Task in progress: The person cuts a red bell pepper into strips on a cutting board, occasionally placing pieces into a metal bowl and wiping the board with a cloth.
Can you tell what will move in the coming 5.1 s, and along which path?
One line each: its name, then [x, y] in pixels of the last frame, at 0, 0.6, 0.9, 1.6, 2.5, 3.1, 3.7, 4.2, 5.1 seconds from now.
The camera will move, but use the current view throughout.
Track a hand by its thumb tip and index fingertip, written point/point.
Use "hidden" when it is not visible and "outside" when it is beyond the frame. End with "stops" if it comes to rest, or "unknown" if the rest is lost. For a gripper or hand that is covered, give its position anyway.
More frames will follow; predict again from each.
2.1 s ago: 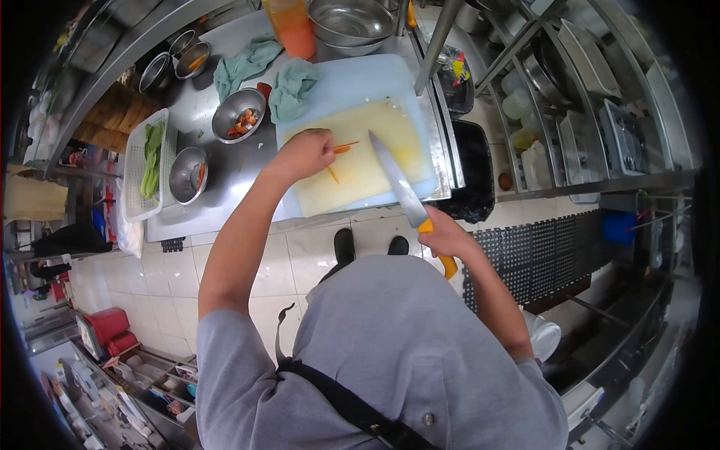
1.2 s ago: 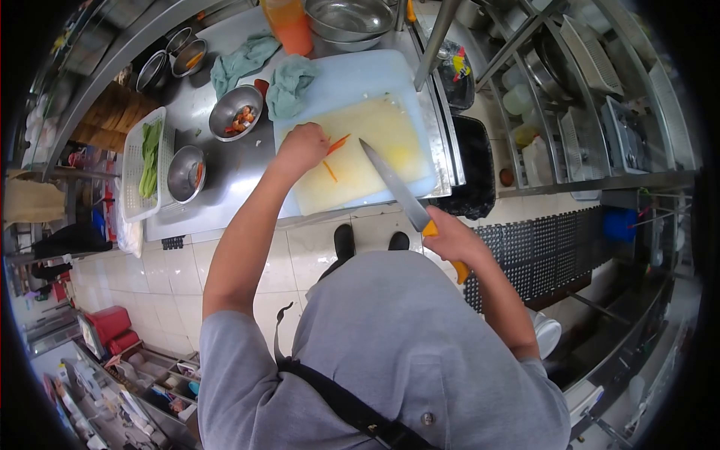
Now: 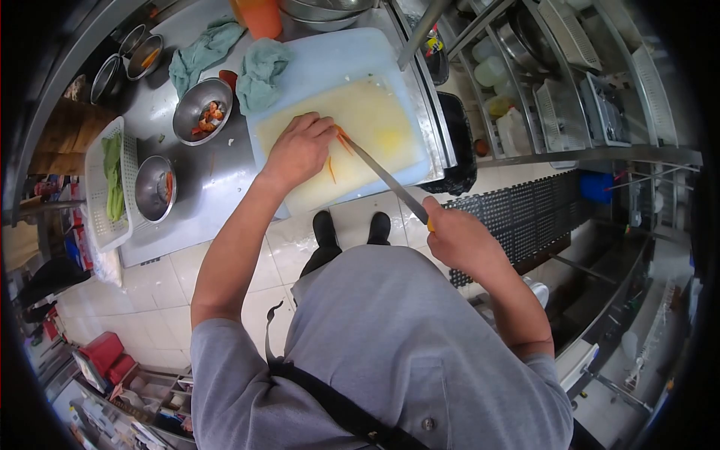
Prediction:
chef's knife with yellow handle: [409, 200] [415, 197] [417, 195] [439, 222] [410, 197] [406, 196] [427, 227] [428, 198] [408, 188]
red bell pepper strips: [342, 138] [346, 139] [348, 139] [346, 138] [344, 141] [343, 140] [344, 139] [341, 137] [325, 127]
left hand: [320, 145]/[330, 131] [322, 146]/[336, 129] [323, 145]/[336, 130] [323, 145]/[334, 130] [324, 145]/[333, 131] [324, 145]/[332, 131] [324, 146]/[333, 133] [331, 172]/[321, 173] [325, 137]/[320, 139]
right hand: [437, 233]/[433, 213] [444, 228]/[438, 206] [447, 224]/[441, 205] [471, 256]/[466, 242] [441, 229]/[438, 213] [436, 229]/[433, 215] [457, 267]/[453, 250] [448, 228]/[438, 210] [431, 212]/[415, 199]

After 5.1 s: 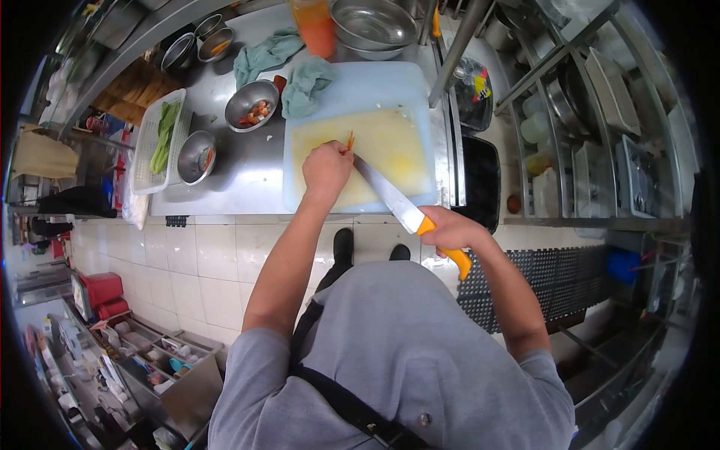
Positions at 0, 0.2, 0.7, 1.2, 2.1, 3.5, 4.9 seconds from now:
chef's knife with yellow handle: [408, 214] [383, 210] [246, 189] [235, 184] [336, 177] [406, 194] [393, 210]
red bell pepper strips: [349, 144] [317, 140] [208, 157] [209, 157] [210, 156] hidden [207, 160]
red bell pepper chunk: [279, 82] [279, 82] hidden hidden hidden [281, 85] [365, 150]
left hand: [348, 153]/[344, 154] [315, 149]/[312, 150] [205, 158]/[205, 156] [193, 153]/[198, 150] [203, 155]/[204, 154] [278, 74]/[271, 70] [364, 160]/[365, 149]
right hand: [424, 241]/[414, 226] [400, 237]/[386, 222] [254, 206]/[257, 194] [245, 209]/[243, 195] [338, 212]/[334, 187] [400, 228]/[402, 209] [402, 254]/[409, 232]

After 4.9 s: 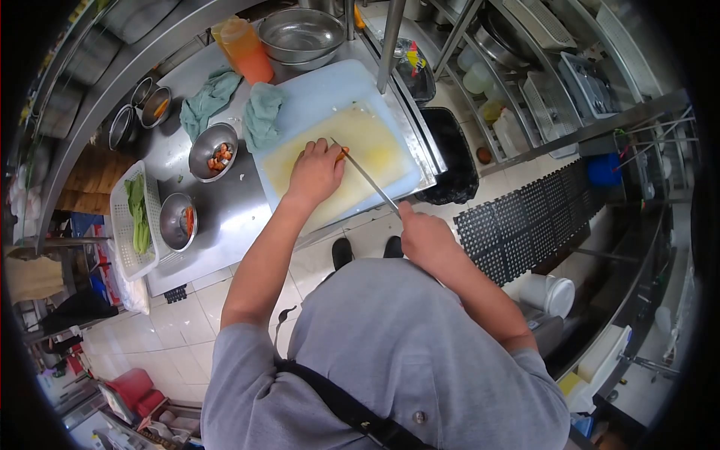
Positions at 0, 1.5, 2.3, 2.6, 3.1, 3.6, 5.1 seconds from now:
chef's knife with yellow handle: [386, 199] [400, 192] [401, 193] [389, 195] [377, 181] [410, 218] [442, 200]
red bell pepper chunk: [339, 154] [311, 159] [339, 149] [339, 152] [342, 150] [327, 154] [334, 154]
left hand: [340, 163]/[337, 153] [249, 143]/[247, 130] [343, 162]/[339, 154] [343, 164]/[337, 154] [344, 165]/[339, 152] [326, 156]/[320, 151] [321, 173]/[327, 163]
right hand: [410, 235]/[408, 213] [409, 223]/[411, 210] [417, 226]/[417, 207] [410, 225]/[407, 208] [394, 206]/[391, 194] [435, 249]/[433, 233] [440, 198]/[446, 165]

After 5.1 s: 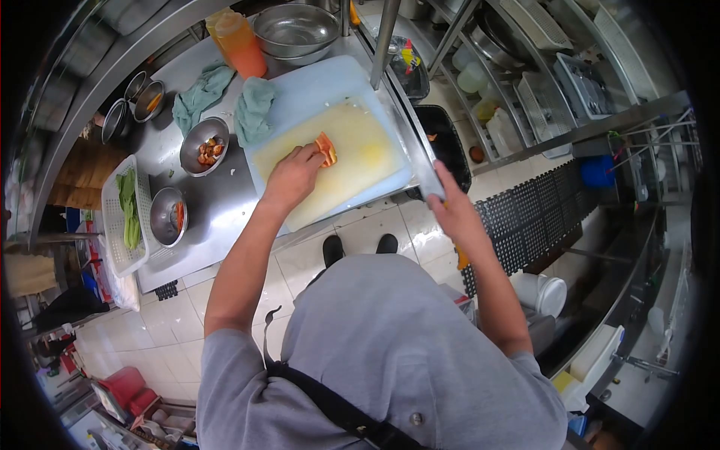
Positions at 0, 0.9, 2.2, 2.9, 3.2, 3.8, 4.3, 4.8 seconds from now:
chef's knife with yellow handle: [434, 197] [374, 213] [367, 212] [350, 201] [344, 198] [332, 193] [344, 211] [429, 183]
left hand: [312, 169]/[319, 159] [312, 187]/[313, 176] [314, 197]/[311, 176] [313, 196]/[311, 174] [314, 197]/[311, 174] [314, 197]/[301, 168] [315, 196]/[300, 167] [396, 157]/[402, 117]
right hand: [432, 195]/[438, 161] [378, 222]/[372, 192] [371, 222]/[365, 194] [353, 210]/[351, 187] [345, 207]/[343, 183] [332, 198]/[330, 174] [346, 221]/[342, 193] [429, 194]/[428, 162]

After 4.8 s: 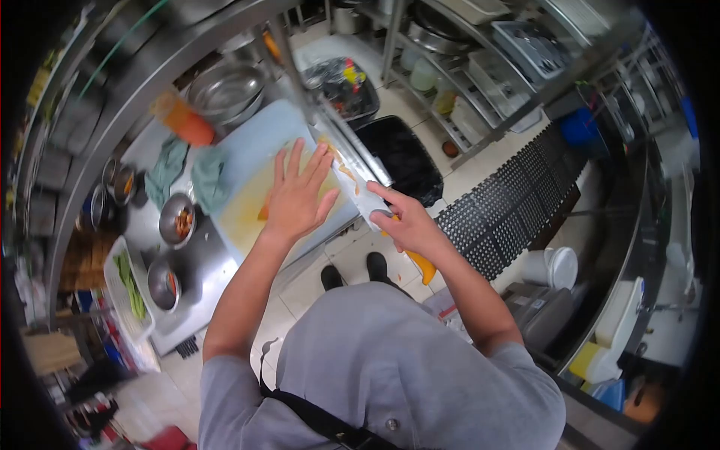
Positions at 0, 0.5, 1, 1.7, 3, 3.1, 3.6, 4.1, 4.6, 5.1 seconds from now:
chef's knife with yellow handle: [372, 208] [431, 193] [418, 201] [343, 240] [321, 235] [327, 240] [315, 236] [314, 239] stops
red bell pepper chunk: [264, 211] [264, 211] [279, 212] [286, 211] [287, 212] [286, 210] [285, 210] [281, 205] stops
left hand: [334, 192]/[328, 153] [406, 161]/[428, 145] [274, 194]/[283, 188] [280, 219]/[269, 212] [290, 248]/[281, 221] [288, 248]/[279, 220] [289, 249]/[279, 220] [290, 247]/[273, 216] [290, 247]/[272, 216] [262, 221]/[264, 192]
right hand: [374, 219]/[368, 186] [430, 199]/[433, 171] [419, 211]/[418, 182] [348, 247]/[336, 223] [324, 244]/[318, 220] [331, 249]/[325, 226] [317, 242]/[311, 221] [316, 247]/[311, 222] [317, 244]/[309, 222] [323, 247]/[314, 224]

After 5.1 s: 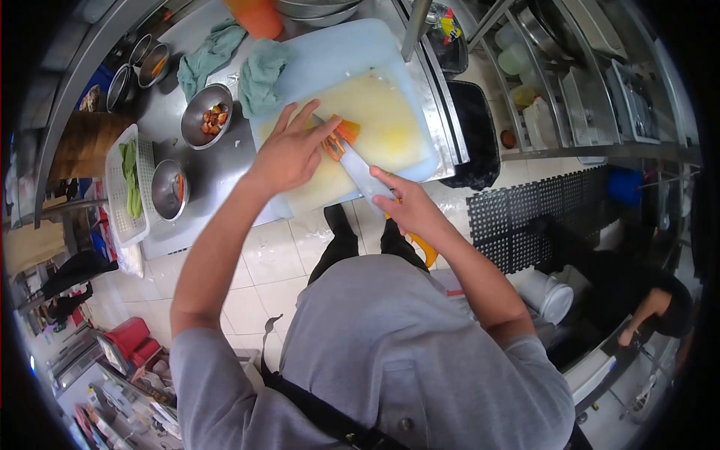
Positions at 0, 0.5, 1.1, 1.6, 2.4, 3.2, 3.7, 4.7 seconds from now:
chef's knife with yellow handle: [374, 191] [376, 188] [387, 215] [470, 201] [436, 192] [401, 199] [406, 200] [391, 182]
red bell pepper chunk: [343, 134] [344, 132] [339, 136] [349, 124] [344, 135] [351, 149] [359, 144] [351, 145]
pale pepper membrane trimming: [333, 147] [330, 146] [325, 163] [467, 114] hidden hidden hidden hidden
left hand: [315, 147]/[330, 115] [305, 140]/[335, 117] [310, 138]/[335, 124] [431, 126]/[465, 121] [326, 128]/[342, 105] [332, 163]/[322, 137] [348, 166]/[357, 151] [352, 177]/[355, 154]
right hand: [377, 201]/[373, 170] [373, 194]/[366, 162] [391, 224]/[378, 195] [468, 213]/[473, 177] [437, 203]/[437, 170] [405, 212]/[403, 179] [412, 214]/[411, 182] [394, 192]/[394, 163]

